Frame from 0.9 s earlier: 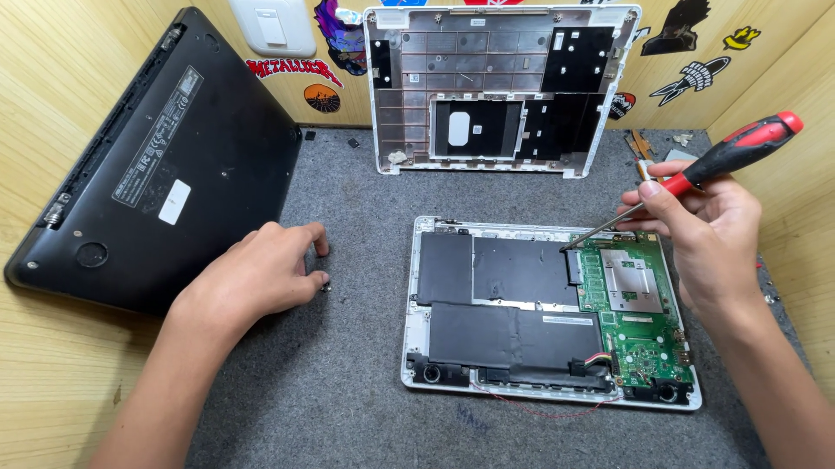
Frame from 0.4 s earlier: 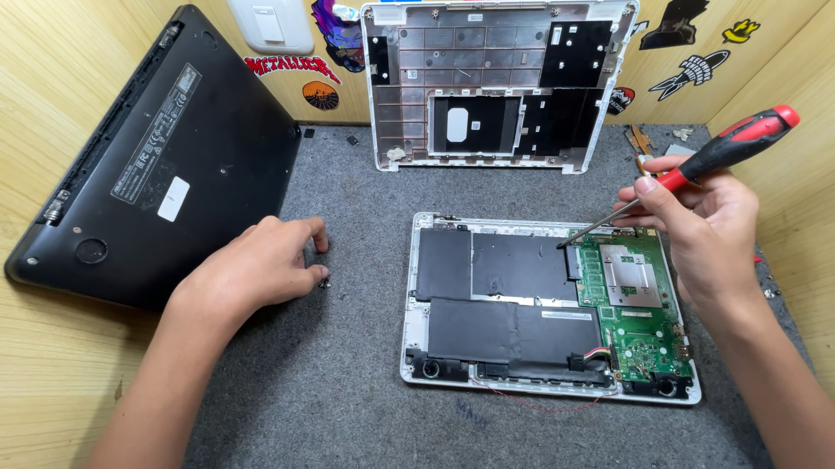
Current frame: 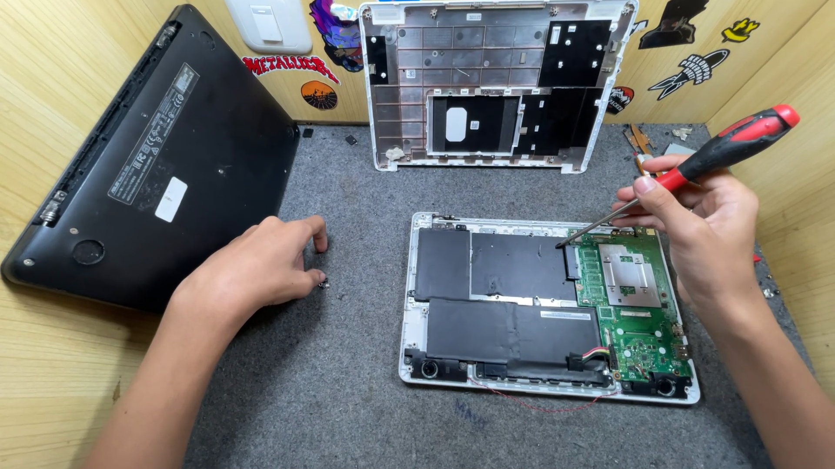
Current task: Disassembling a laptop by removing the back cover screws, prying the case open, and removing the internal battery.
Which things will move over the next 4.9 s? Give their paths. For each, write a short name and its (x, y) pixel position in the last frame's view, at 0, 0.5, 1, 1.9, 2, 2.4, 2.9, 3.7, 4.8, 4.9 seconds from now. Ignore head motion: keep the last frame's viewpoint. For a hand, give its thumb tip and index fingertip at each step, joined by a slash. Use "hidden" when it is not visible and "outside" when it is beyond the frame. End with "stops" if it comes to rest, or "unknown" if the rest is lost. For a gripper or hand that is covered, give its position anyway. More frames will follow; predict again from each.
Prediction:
red and black screwdriver: (680, 176) (679, 176) (678, 174) (670, 199) (666, 201) (663, 207) (667, 228) (674, 231) stops
black L-shaped laptop battery: (500, 327) (500, 327) (500, 327) (504, 326) (510, 325) (518, 314) (471, 268) (415, 217) (423, 223) (429, 223)
orange and white toothbrush: hidden hidden hidden hidden hidden hidden hidden (696, 152) (542, 239) (574, 219)
left hand: (317, 283)/(316, 259) (315, 281)/(317, 259) (338, 239)/(340, 241) (500, 386)/(494, 314) (508, 384)/(495, 317) (512, 372)/(545, 288) (448, 279)/(506, 239) (404, 202)/(403, 156) (379, 199)/(419, 159) (387, 200)/(426, 163)
right hand: (641, 181)/(645, 168) (639, 182)/(644, 168) (637, 180)/(642, 168) (647, 202)/(668, 210) (648, 207)/(663, 202) (653, 207)/(670, 209) (690, 197)/(694, 213) (705, 168)/(707, 170) (550, 248)/(565, 257) (580, 226)/(597, 239)

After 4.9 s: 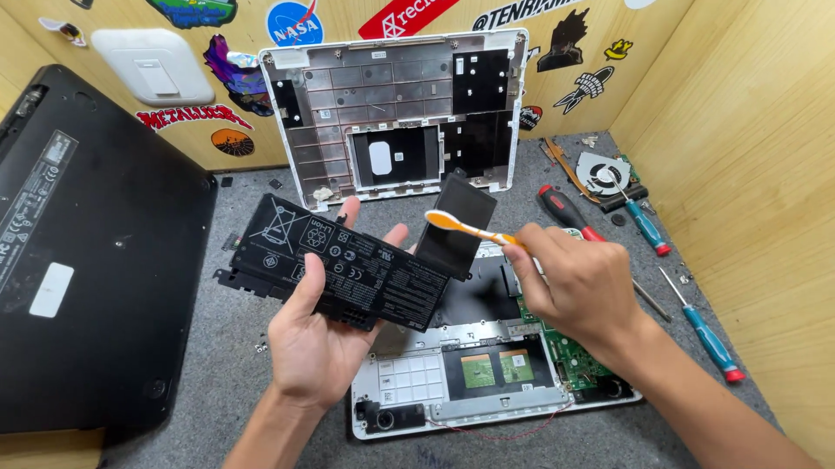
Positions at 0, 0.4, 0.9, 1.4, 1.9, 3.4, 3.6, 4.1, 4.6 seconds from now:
black L-shaped laptop battery: (363, 267) (357, 258) (368, 275) (373, 281) (391, 305) (366, 303) (345, 199) (366, 172) (362, 179)
orange and white toothbrush: (506, 240) (457, 300) (476, 272) (474, 275) (466, 289) (529, 211) (541, 195) (533, 202) (528, 210)
left hand: (312, 253)/(350, 206) (278, 251)/(342, 202) (303, 258)/(365, 210) (336, 272)/(366, 222) (401, 307)/(404, 254) (406, 320)/(381, 250) (351, 191)/(345, 159) (370, 135)/(328, 175) (365, 209)/(294, 200)
right hand: (513, 246)/(530, 256) (463, 301)/(483, 299) (484, 279)/(497, 283) (482, 293)/(486, 276) (488, 307)/(483, 295) (540, 230)/(544, 228) (552, 213)/(555, 210) (542, 214)/(544, 211) (529, 224)/(534, 216)

